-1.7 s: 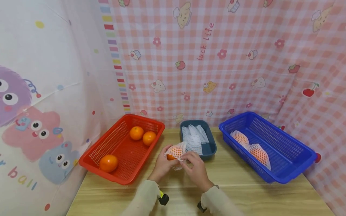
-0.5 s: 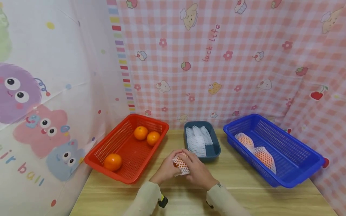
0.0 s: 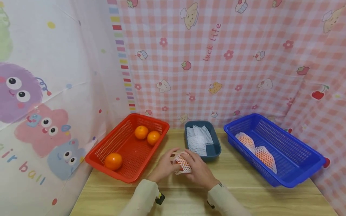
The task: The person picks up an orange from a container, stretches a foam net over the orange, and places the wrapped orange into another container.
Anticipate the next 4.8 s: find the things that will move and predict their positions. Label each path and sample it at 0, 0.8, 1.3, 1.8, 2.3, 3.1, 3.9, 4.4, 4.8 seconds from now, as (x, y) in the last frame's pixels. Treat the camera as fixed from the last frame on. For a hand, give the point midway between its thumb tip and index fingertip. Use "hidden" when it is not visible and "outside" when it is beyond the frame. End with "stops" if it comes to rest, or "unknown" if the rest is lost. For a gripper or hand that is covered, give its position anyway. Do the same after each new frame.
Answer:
orange in white foam net: (183, 163) (186, 166) (196, 164) (219, 160) (249, 155) (285, 156) (280, 157) (280, 162) (283, 163)
left hand: (180, 154) (158, 145) stops
right hand: (181, 161) (184, 163) (193, 162) (215, 158) (246, 152) (281, 154) (277, 155) (279, 158) (276, 151)

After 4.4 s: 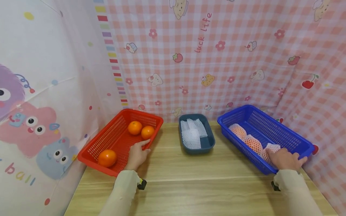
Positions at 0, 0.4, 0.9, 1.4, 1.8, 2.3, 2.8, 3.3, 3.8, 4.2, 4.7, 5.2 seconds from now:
orange: (107, 158) (107, 158) (107, 158) (107, 158) (107, 158) (107, 158) (112, 156) (118, 156) (124, 143) (134, 134) (148, 135) (160, 142)
left hand: (151, 142) (151, 142) (151, 142) (151, 142) (150, 142) (133, 133) (120, 147) (121, 152) (130, 140) (138, 131) (150, 131) (160, 134)
right hand: (270, 148) (267, 142) (232, 139) stops

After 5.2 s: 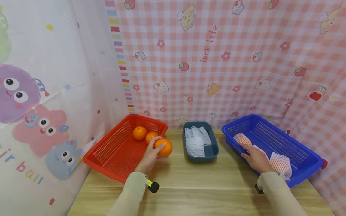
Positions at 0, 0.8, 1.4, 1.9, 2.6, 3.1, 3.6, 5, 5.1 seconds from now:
orange: (163, 148) (172, 157) (176, 160) (176, 162) stops
left hand: (164, 139) (173, 152) (177, 157) (175, 152) (157, 147) stops
right hand: (236, 147) (236, 146) (237, 146) (236, 146) (236, 146) (234, 144) (209, 133) (196, 143) (197, 142)

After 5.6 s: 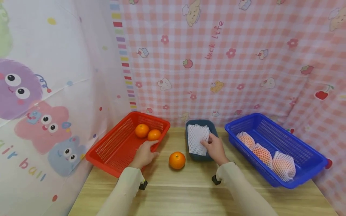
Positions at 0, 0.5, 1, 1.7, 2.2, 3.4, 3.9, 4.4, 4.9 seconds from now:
orange: (177, 160) (177, 160) (177, 160) (177, 160) (177, 160) (177, 160) (178, 159) (176, 153) (189, 155)
white foam net: (198, 140) (191, 150) (190, 153) (189, 153) (186, 152) (191, 159) (195, 162) (195, 163) (193, 167)
left hand: (159, 145) (181, 141) (183, 144) (184, 145) (184, 147) (177, 146) (179, 155) (175, 149) (187, 150)
right hand: (200, 139) (194, 148) (193, 151) (189, 140) (186, 149) (190, 154) (194, 156) (193, 158) (190, 156)

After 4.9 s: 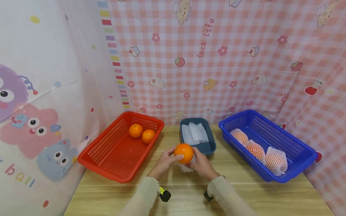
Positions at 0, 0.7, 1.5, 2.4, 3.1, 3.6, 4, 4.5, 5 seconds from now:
orange: (183, 154) (181, 156) (176, 151) (174, 154) (176, 154) (174, 153) (176, 160) (177, 161) (182, 161)
white foam net: (188, 166) (184, 166) (185, 156) (179, 147) (177, 149) (175, 152) (176, 160) (177, 162) (181, 160)
left hand: (181, 148) (180, 151) (174, 147) (175, 148) (175, 147) (173, 150) (176, 153) (178, 154) (166, 146)
right hand: (185, 155) (188, 152) (185, 150) (182, 151) (182, 152) (181, 155) (175, 157) (175, 159) (179, 158)

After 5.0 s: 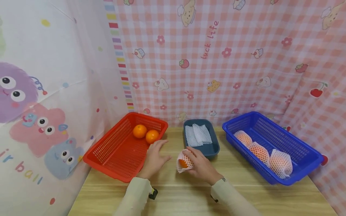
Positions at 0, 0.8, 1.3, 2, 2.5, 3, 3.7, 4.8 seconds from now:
orange: (185, 162) (204, 151) (238, 131) (268, 132) (270, 143) stops
white foam net: (185, 161) (205, 149) (239, 130) (266, 132) (268, 142) stops
left hand: (170, 147) (153, 148) (153, 148) (153, 148) (153, 148) (153, 148) (153, 148) (149, 135)
right hand: (182, 159) (201, 148) (234, 129) (263, 130) (266, 141) (265, 137) (230, 133) (233, 139)

